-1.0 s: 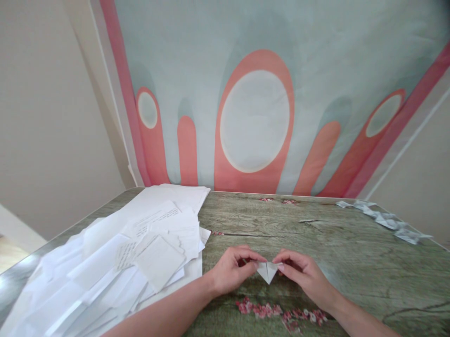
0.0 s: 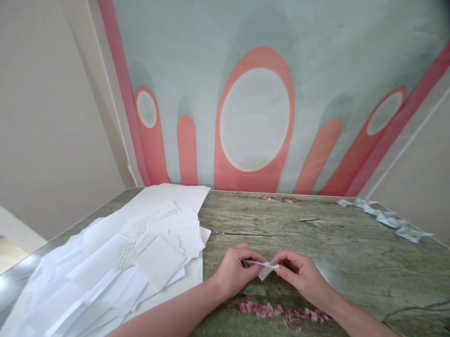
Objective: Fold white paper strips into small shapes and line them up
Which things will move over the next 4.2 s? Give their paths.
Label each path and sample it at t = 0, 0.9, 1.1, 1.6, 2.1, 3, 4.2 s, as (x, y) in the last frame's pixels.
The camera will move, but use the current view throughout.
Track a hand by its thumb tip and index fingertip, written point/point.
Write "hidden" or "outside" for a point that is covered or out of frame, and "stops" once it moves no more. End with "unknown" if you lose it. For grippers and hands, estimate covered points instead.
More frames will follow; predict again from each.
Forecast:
small folded white paper: (265, 270) (264, 258) (268, 249) (266, 252) (266, 253) (266, 250) (265, 246)
left hand: (261, 266)/(268, 265) (266, 270)/(262, 244) (257, 259)/(255, 243) (257, 255)/(257, 255) (259, 258)/(257, 252) (260, 253)/(258, 252) (258, 250)/(256, 250)
right hand: (274, 267)/(273, 270) (278, 262)/(276, 263) (280, 255)/(278, 255) (279, 260)/(278, 263) (278, 258)/(278, 265) (280, 258)/(280, 256) (282, 259)/(278, 259)

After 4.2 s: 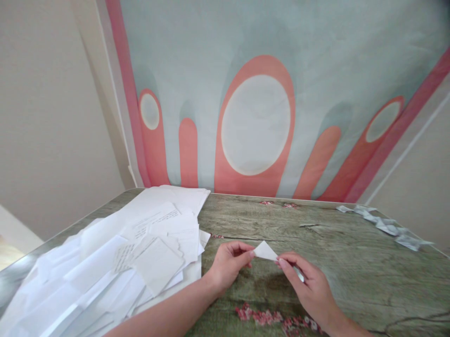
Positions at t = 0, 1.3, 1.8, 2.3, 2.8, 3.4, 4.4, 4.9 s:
left hand: (258, 255)/(256, 254) (259, 255)/(257, 255) (258, 255)/(257, 256) (258, 255)/(257, 255) (258, 255)/(255, 254) (255, 260)/(260, 258) (257, 252)/(260, 271) (257, 259)/(258, 270)
right hand: (282, 264)/(277, 265) (285, 254)/(275, 269) (280, 259)/(272, 276) (280, 260)/(274, 280) (277, 263)/(276, 276) (278, 261)/(278, 275) (278, 263)/(277, 275) (276, 265)/(276, 279)

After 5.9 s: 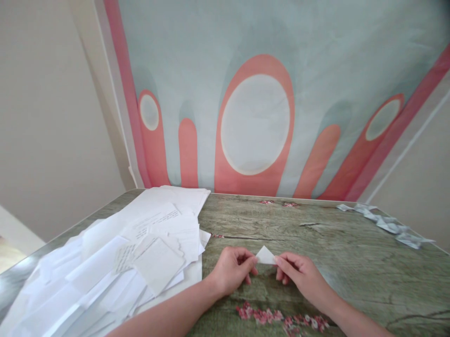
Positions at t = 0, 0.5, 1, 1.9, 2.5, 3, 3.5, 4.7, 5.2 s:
small folded white paper: (265, 256) (265, 256) (265, 258) (264, 264) (269, 266) (267, 266) (267, 273) (263, 274) (263, 273)
left hand: (259, 259)/(258, 269) (259, 261)/(255, 271) (260, 268)/(260, 247) (264, 275)/(265, 253) (270, 279)/(276, 263) (270, 279)/(275, 264) (267, 274)/(275, 264) (262, 282)/(259, 281) (259, 288)/(256, 288)
right hand: (276, 259)/(278, 275) (278, 258)/(282, 272) (278, 259)/(282, 274) (274, 277)/(273, 278) (273, 273)/(269, 272) (272, 272)/(267, 270) (274, 269)/(267, 264) (271, 280)/(267, 282) (273, 284)/(268, 284)

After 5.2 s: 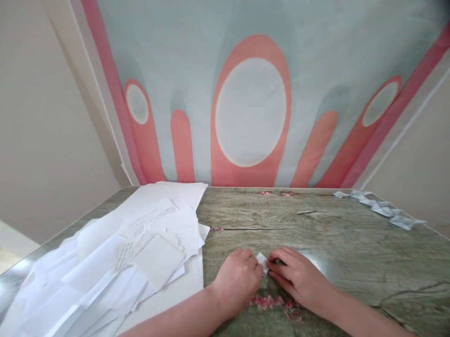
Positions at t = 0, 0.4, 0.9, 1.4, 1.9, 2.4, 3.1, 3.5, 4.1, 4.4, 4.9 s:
left hand: (259, 277)/(256, 277) (262, 283)/(262, 274) (262, 301)/(267, 276) (257, 275)/(259, 274) (258, 268)/(253, 273) (255, 262)/(261, 262) (258, 261)/(262, 263) (260, 269)/(260, 267) (265, 278)/(263, 270) (265, 277)/(261, 266) (268, 279)/(264, 270)
right hand: (273, 272)/(268, 273) (276, 274)/(270, 274) (278, 275)/(267, 272) (272, 270)/(271, 274) (273, 270)/(268, 270) (270, 261)/(270, 268) (268, 258)/(273, 265) (268, 258)/(274, 265) (267, 258)/(274, 265) (273, 252)/(271, 249) (270, 256)/(269, 248)

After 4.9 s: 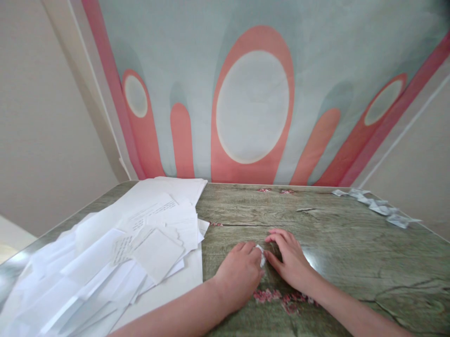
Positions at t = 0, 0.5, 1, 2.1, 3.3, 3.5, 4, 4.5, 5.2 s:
left hand: (266, 274)/(262, 264) (265, 273)/(262, 263) (265, 272)/(262, 263) (261, 275)/(257, 252) (255, 271)/(251, 255) (255, 270)/(251, 257) (257, 263)/(253, 263) (259, 266)/(256, 252) (265, 264)/(262, 249)
right hand: (268, 251)/(267, 243) (271, 251)/(268, 247) (269, 252)/(268, 249) (270, 263)/(259, 256) (279, 264)/(263, 255) (285, 264)/(265, 254) (271, 259)/(266, 258) (268, 261)/(264, 262) (270, 263)/(268, 269)

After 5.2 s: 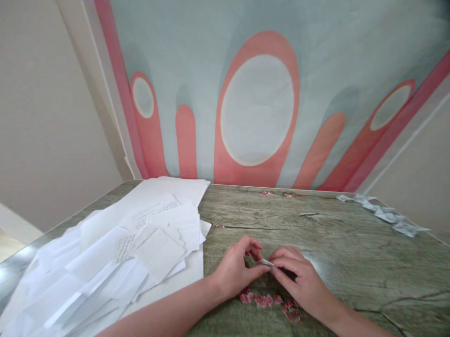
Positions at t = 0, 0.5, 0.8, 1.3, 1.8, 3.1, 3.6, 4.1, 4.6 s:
left hand: (267, 268)/(264, 252) (269, 260)/(264, 264) (268, 254)/(266, 262) (267, 272)/(265, 257) (260, 269)/(260, 269) (257, 259)/(256, 261) (257, 258)/(255, 258) (258, 258)/(261, 257) (258, 257)/(261, 256)
right hand: (272, 268)/(269, 274) (272, 270)/(271, 272) (271, 270)/(272, 277) (280, 263)/(274, 266) (274, 269)/(269, 273) (270, 256)/(275, 263) (269, 255)/(276, 262) (269, 255)/(275, 261) (280, 267)/(265, 265)

